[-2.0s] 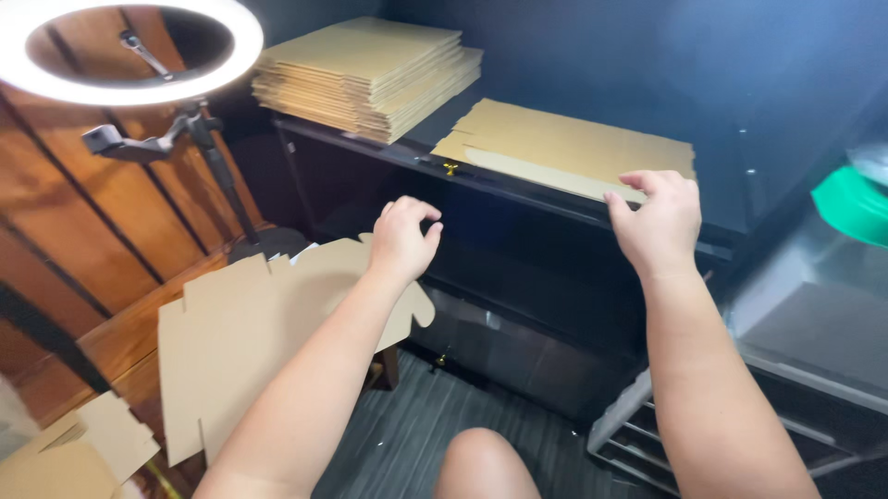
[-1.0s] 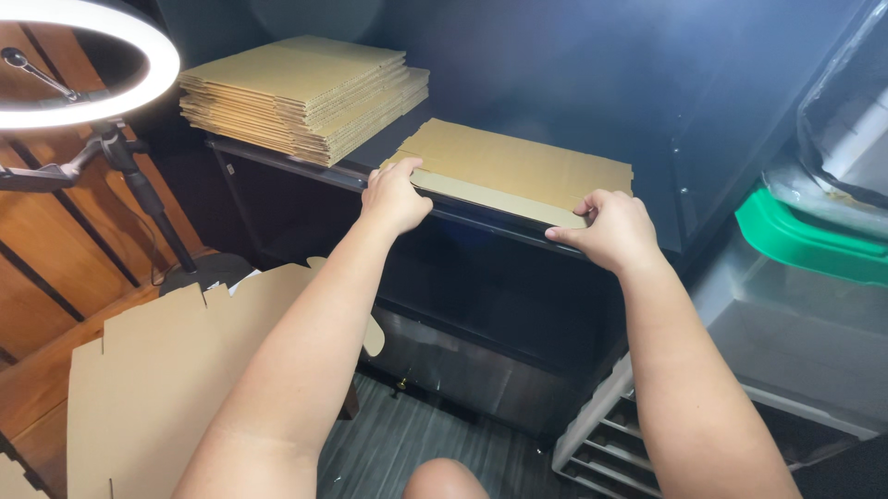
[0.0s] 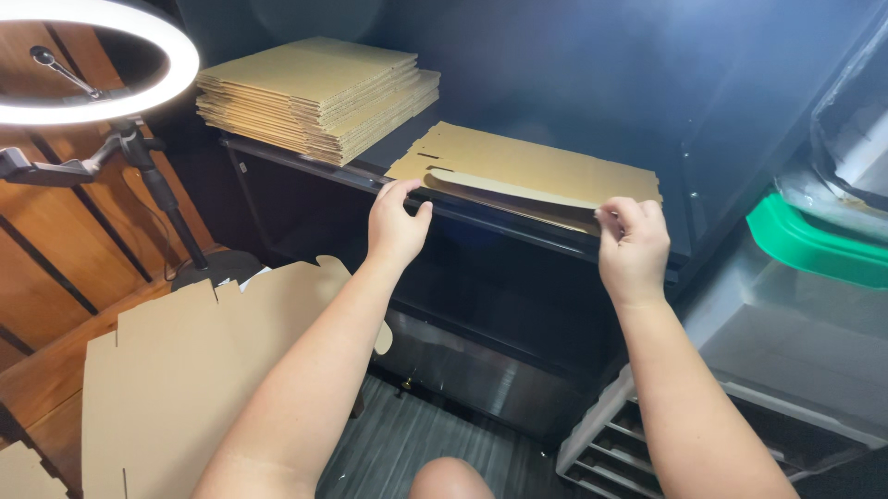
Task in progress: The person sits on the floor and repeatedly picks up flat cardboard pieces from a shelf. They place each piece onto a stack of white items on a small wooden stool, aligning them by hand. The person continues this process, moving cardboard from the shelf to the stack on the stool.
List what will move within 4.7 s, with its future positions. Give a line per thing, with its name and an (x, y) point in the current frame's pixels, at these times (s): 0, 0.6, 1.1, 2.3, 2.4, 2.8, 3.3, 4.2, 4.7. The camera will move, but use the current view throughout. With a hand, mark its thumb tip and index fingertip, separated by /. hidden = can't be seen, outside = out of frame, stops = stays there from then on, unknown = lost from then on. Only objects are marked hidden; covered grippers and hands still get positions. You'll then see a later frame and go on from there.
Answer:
flat brown cardboard box blank: (527, 169) (539, 166) (538, 179) (493, 204) (477, 208) (354, 275) (250, 344) (247, 341) (221, 341)
left hand: (426, 204)/(418, 185) (446, 176)/(447, 178) (416, 167)/(441, 179) (397, 238)/(377, 217) (359, 230)/(354, 221) (201, 261)/(254, 260) (153, 340)/(182, 323) (208, 386)/(167, 367) (260, 383)/(247, 347)
right hand: (601, 212)/(602, 213) (622, 191)/(636, 200) (641, 219)/(665, 204) (539, 248)/(551, 223) (529, 250)/(540, 222) (451, 285)/(444, 246) (341, 318)/(330, 289) (305, 369)/(314, 344) (299, 376)/(310, 352)

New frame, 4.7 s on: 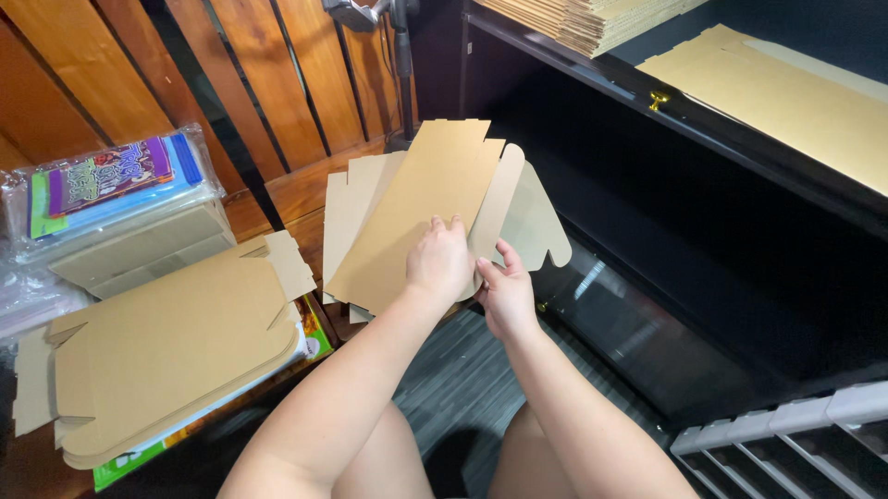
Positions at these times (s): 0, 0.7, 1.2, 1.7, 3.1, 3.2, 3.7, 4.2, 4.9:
flat brown cardboard box blank: (433, 208) (428, 214) (437, 223) (436, 232) stops
left hand: (459, 254)/(454, 220) (317, 198)/(324, 167) (311, 247)/(310, 223) (333, 260)/(325, 240) (403, 249)/(391, 227) (411, 251)/(398, 231) (344, 239)/(314, 232) (348, 242)/(323, 234) (356, 248)/(322, 236)
right hand: (483, 262)/(494, 244) (550, 223)/(551, 204) (564, 218)/(564, 201) (564, 224)/(557, 217) (478, 242)/(478, 219) (471, 246)/(473, 225) (546, 228)/(567, 226) (547, 230)/(563, 229) (547, 245)/(563, 233)

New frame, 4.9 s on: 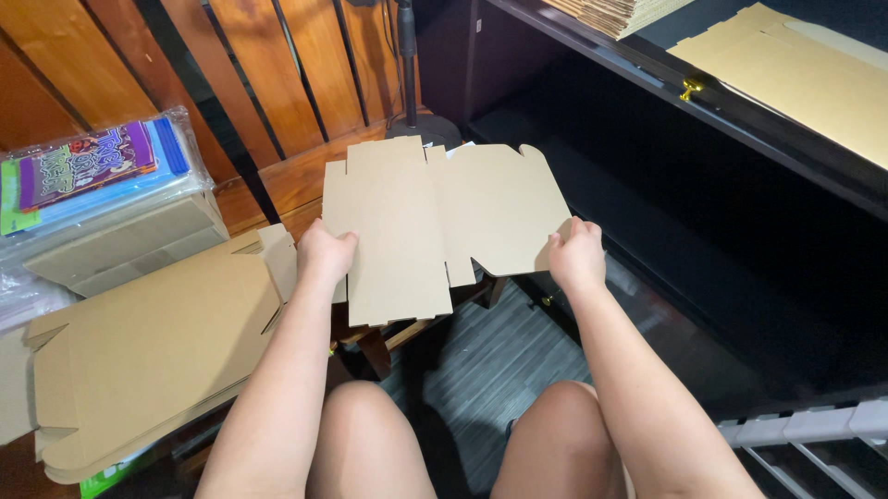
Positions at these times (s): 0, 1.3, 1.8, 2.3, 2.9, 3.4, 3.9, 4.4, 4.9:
left hand: (356, 238)/(320, 225) (417, 245)/(420, 221) (408, 251)/(412, 211) (410, 236)/(405, 216) (415, 236)/(404, 212) (415, 235)/(404, 212) (406, 233)/(404, 212) (410, 235)/(406, 215) (510, 173)/(508, 169)
right hand: (557, 237)/(574, 225) (459, 234)/(459, 220) (467, 236)/(471, 214) (465, 236)/(473, 216) (467, 230)/(466, 213) (467, 232)/(467, 213) (469, 236)/(470, 215) (649, 234)/(645, 216) outside

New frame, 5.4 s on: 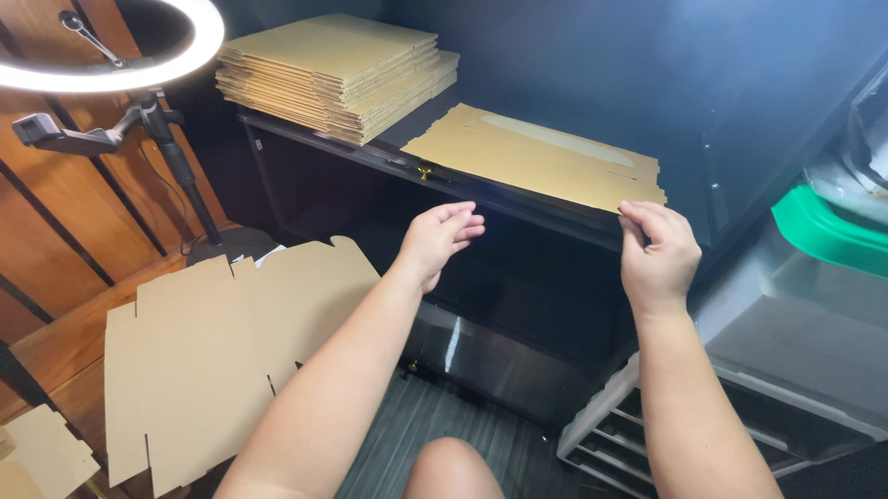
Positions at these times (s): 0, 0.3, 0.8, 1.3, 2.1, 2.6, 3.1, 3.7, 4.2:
flat brown cardboard box blank: (538, 158) (539, 165) (515, 202) (434, 256) (291, 331) (272, 329) (273, 320) (236, 332) (245, 342)
left hand: (467, 213)/(472, 205) (487, 186)/(479, 186) (461, 207)/(443, 193) (369, 254)/(367, 229) (201, 335)/(179, 319) (324, 365)/(304, 370) (294, 345)/(303, 346) (24, 369)/(51, 335) (86, 430)/(90, 408)
right hand: (624, 215)/(623, 207) (595, 235)/(593, 233) (597, 255)/(601, 245) (544, 257)/(543, 243) (393, 324)/(391, 307) (358, 350)/(359, 332) (358, 357)/(360, 337) (382, 312)/(378, 297) (384, 287)/(381, 274)

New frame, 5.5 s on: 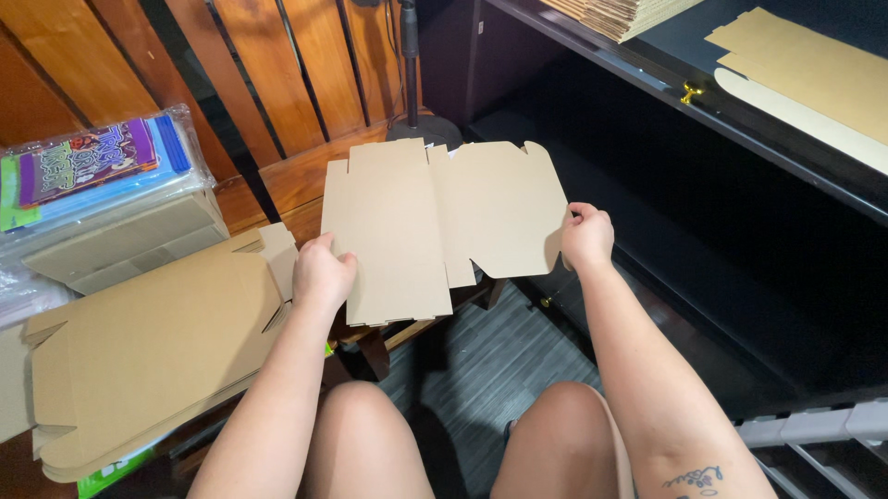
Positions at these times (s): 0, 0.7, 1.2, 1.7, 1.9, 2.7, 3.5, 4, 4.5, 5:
left hand: (348, 257)/(329, 238) (407, 250)/(404, 221) (411, 256)/(405, 224) (384, 248)/(347, 217) (350, 250)/(304, 221) (375, 253)/(341, 223) (425, 247)/(413, 226) (417, 247)/(414, 223) stops
right hand: (575, 220)/(570, 211) (478, 234)/(478, 219) (468, 240)/(478, 221) (491, 237)/(501, 217) (551, 225)/(576, 206) (552, 227)/(577, 217) (479, 236)/(483, 215) (464, 233)/(467, 222) stops

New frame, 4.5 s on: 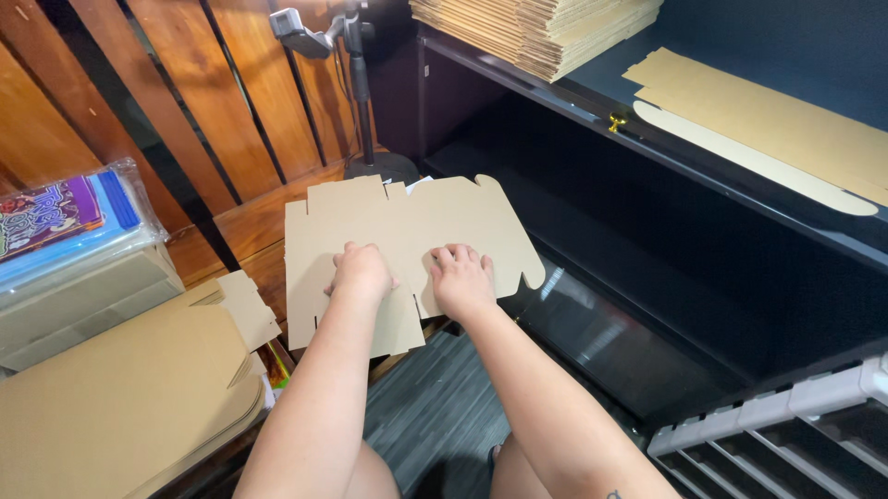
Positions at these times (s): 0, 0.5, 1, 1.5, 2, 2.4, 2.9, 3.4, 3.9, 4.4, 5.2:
flat brown cardboard box blank: (763, 130) (763, 130) (763, 130) (763, 130) (763, 130) (763, 130) outside outside outside (876, 232) (477, 242)
left hand: (387, 285)/(376, 259) (388, 282)/(379, 261) (391, 277)/(374, 256) (398, 280)/(378, 258) (411, 280)/(391, 256) (429, 260)/(418, 244) (663, 150)/(646, 156) (595, 101)/(627, 137) (594, 113)/(624, 160) (590, 232)/(608, 191) (406, 272)/(375, 229)
right hand: (432, 265)/(434, 255) (433, 265)/(435, 256) (439, 273)/(438, 259) (516, 270)/(512, 267) (710, 158)/(687, 166) (725, 151)/(704, 155) (731, 154)/(716, 158) (767, 212)/(756, 217) (849, 297)/(872, 307) (785, 298)/(775, 278) (518, 277)/(527, 244)

